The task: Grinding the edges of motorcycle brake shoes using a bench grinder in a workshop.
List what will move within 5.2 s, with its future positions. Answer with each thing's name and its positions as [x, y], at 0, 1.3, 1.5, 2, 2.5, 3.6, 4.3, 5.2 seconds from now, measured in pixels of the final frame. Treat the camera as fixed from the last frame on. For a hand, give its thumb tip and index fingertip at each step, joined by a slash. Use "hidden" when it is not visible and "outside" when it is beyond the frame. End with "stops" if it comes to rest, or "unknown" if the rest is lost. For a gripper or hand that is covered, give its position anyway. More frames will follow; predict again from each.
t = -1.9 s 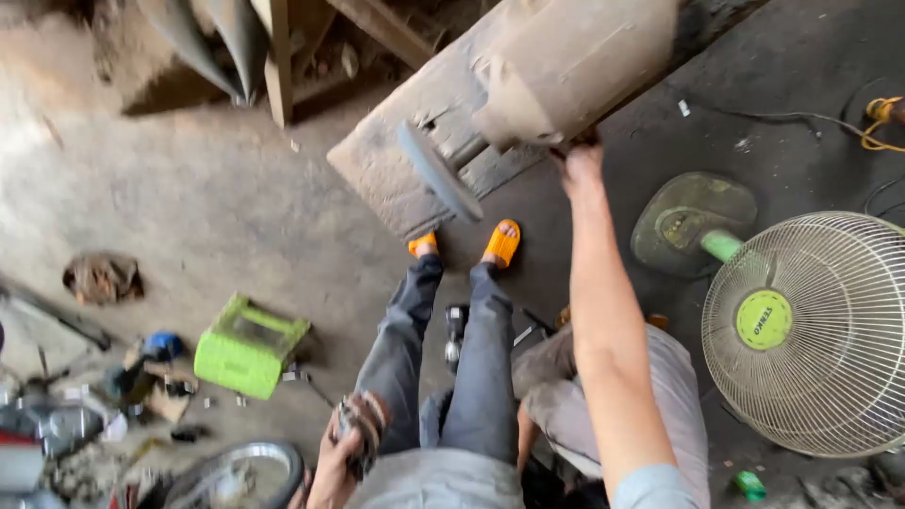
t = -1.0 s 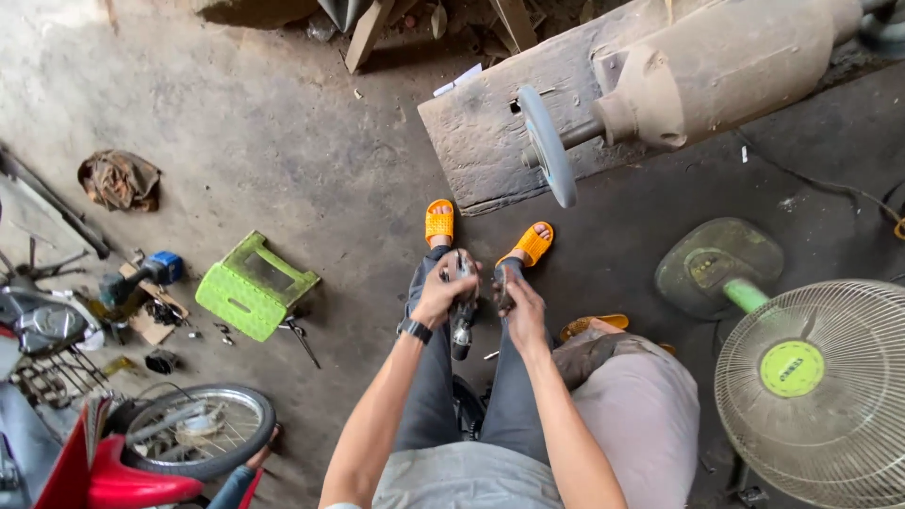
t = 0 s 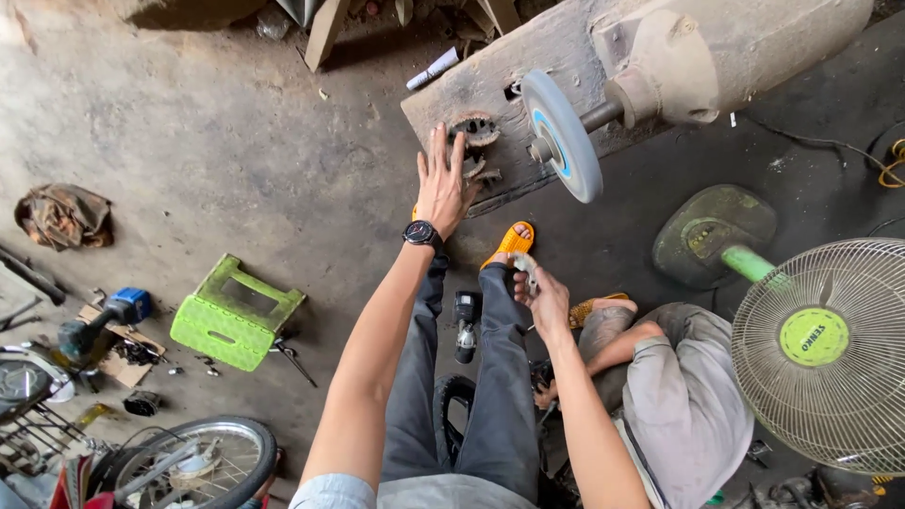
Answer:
curved metal brake shoe: [525, 273] [577, 205] [585, 206] [587, 204] [586, 204] [629, 246] [607, 224] [581, 215]
left hand: [477, 186]/[460, 132] [579, 202]/[578, 195] [590, 201]/[591, 196] [589, 199]/[589, 194] [590, 200]/[586, 193] [596, 278]/[598, 257] [574, 294]/[565, 281] [561, 228]/[556, 222]
right hand: [537, 268]/[527, 269] [595, 213]/[600, 207] [602, 216]/[607, 210] [602, 211]/[610, 203] [606, 207]/[620, 201] [641, 238]/[639, 227] [619, 211]/[613, 206] [576, 220]/[579, 217]

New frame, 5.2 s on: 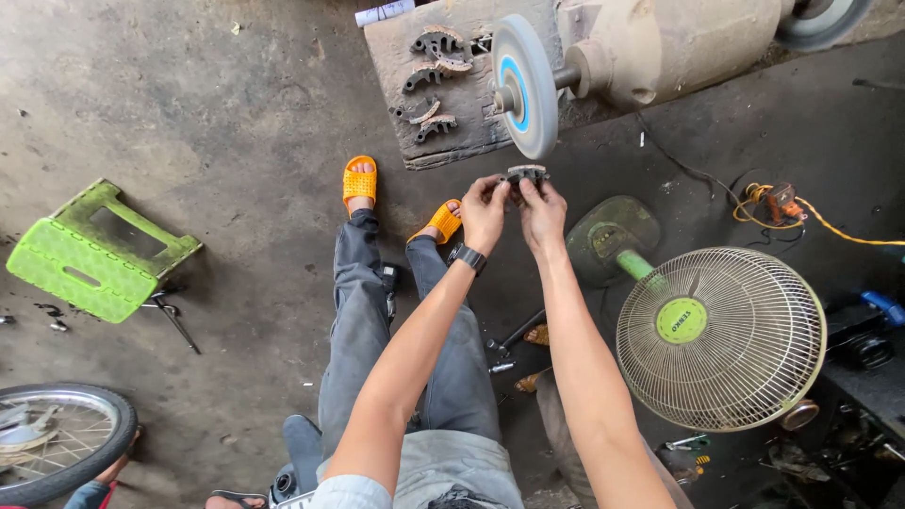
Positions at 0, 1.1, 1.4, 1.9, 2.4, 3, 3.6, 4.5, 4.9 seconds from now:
curved metal brake shoe: [526, 174] [531, 164] [536, 167] [522, 165] [519, 167] [520, 167] [369, 217] [383, 129] [433, 213]
curved metal brake shoe: [436, 41] [436, 41] [436, 41] [436, 41] [436, 41] [436, 41] [436, 41] [460, 161] [471, 217]
left hand: [506, 184]/[502, 179] [513, 166]/[510, 163] [517, 168]/[515, 166] [507, 177]/[504, 176] [508, 183]/[503, 183] [511, 188]/[503, 187] [389, 209]/[392, 216] [391, 122]/[391, 118] [454, 196]/[469, 201]
right hand: [522, 177]/[524, 176] [530, 163]/[534, 156] [536, 164]/[539, 159] [530, 169]/[527, 171] [526, 167]/[522, 172] [524, 166]/[519, 170] [389, 126]/[385, 104] [426, 52]/[430, 47] [482, 222]/[480, 214]

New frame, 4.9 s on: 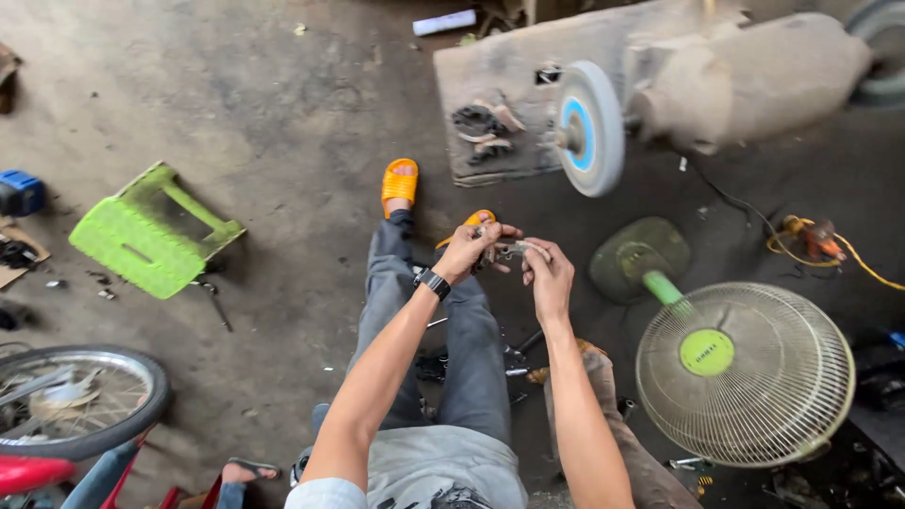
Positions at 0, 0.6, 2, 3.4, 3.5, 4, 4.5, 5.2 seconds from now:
curved metal brake shoe: [481, 238] [525, 213] [539, 207] [537, 225] [533, 226] hidden hidden [551, 249]
curved metal brake shoe: [520, 249] [565, 194] [587, 197] [575, 197] [572, 196] [564, 254] [567, 225] [567, 199]
left hand: [504, 225]/[516, 228] [546, 207]/[541, 201] [558, 202]/[556, 198] [556, 216]/[551, 213] [550, 217]/[546, 213] [501, 256]/[512, 265] [566, 230]/[563, 219] [564, 207]/[557, 195]
right hand: [528, 251]/[525, 243] [566, 200]/[567, 196] [581, 200]/[584, 194] [578, 196]/[575, 205] [576, 196]/[572, 203] [554, 256]/[559, 248] [576, 247]/[590, 226] [582, 216]/[592, 204]

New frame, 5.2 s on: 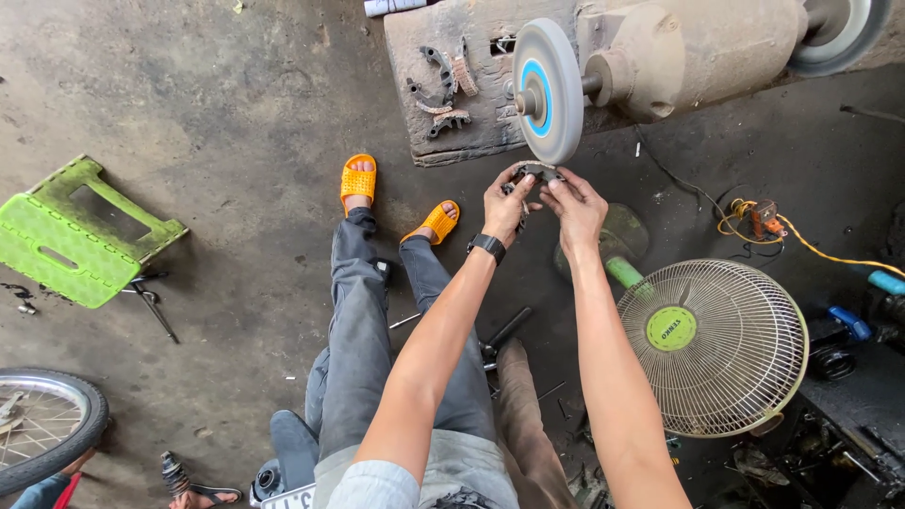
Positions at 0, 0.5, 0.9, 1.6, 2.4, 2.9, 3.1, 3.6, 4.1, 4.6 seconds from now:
curved metal brake shoe: [520, 221] [532, 210] [534, 213] [538, 212] [528, 211] [537, 215] [539, 216] [540, 218] hidden hidden
curved metal brake shoe: [533, 171] [533, 165] [538, 165] [548, 168] [527, 161] [530, 162] [531, 164] [535, 167] [516, 171] [424, 218]
left hand: [531, 175]/[524, 165] [533, 166]/[529, 161] [538, 166]/[534, 161] [546, 166]/[543, 160] [527, 167]/[521, 159] [535, 168]/[529, 161] [536, 169]/[530, 163] [538, 170]/[532, 161] [513, 177]/[505, 164] [431, 210]/[429, 200]
right hand: [551, 182]/[560, 170] [553, 169]/[563, 163] [558, 173]/[568, 166] [565, 176]/[575, 171] [549, 168]/[557, 163] [558, 165]/[568, 159] [557, 166]/[568, 160] [560, 166]/[573, 160] [539, 184]/[551, 183] [439, 251]/[447, 237]

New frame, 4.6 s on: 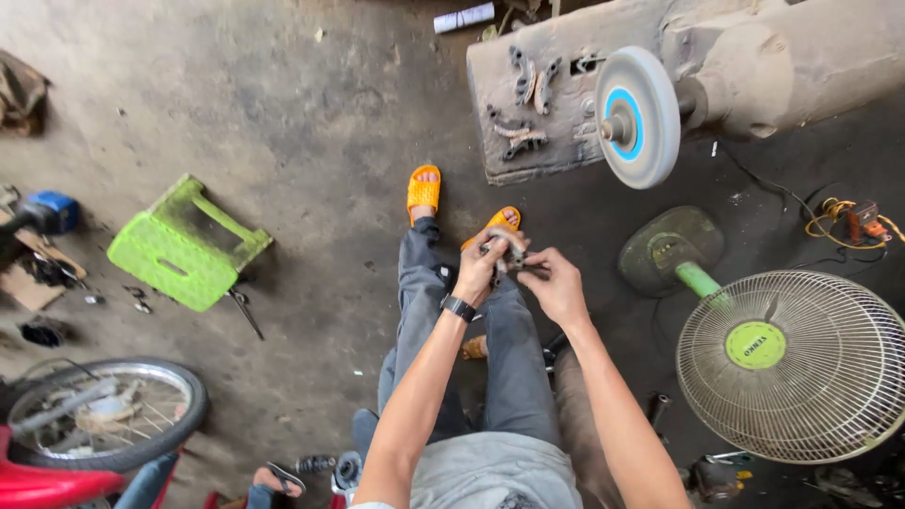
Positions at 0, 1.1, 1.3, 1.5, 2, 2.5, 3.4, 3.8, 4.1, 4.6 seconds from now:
curved metal brake shoe: [523, 72] [541, 217] [581, 230] [607, 207] [607, 180] [627, 185] [608, 186] [602, 215] [609, 231] [608, 193]
left hand: [515, 237]/[513, 226] [522, 229]/[518, 213] [564, 237]/[561, 229] [596, 220]/[592, 212] [597, 194]/[588, 190] [612, 194]/[605, 190] [600, 209]/[594, 206] [582, 238]/[567, 219] [614, 244]/[605, 223] [612, 202]/[600, 192]
right hand: [519, 274]/[528, 260] [538, 225]/[557, 201] [579, 236]/[591, 222] [608, 213]/[614, 207] [611, 186]/[615, 185] [628, 187]/[633, 186] [612, 189]/[611, 194] [600, 220]/[603, 216] [610, 247]/[620, 224] [633, 212]/[637, 203]

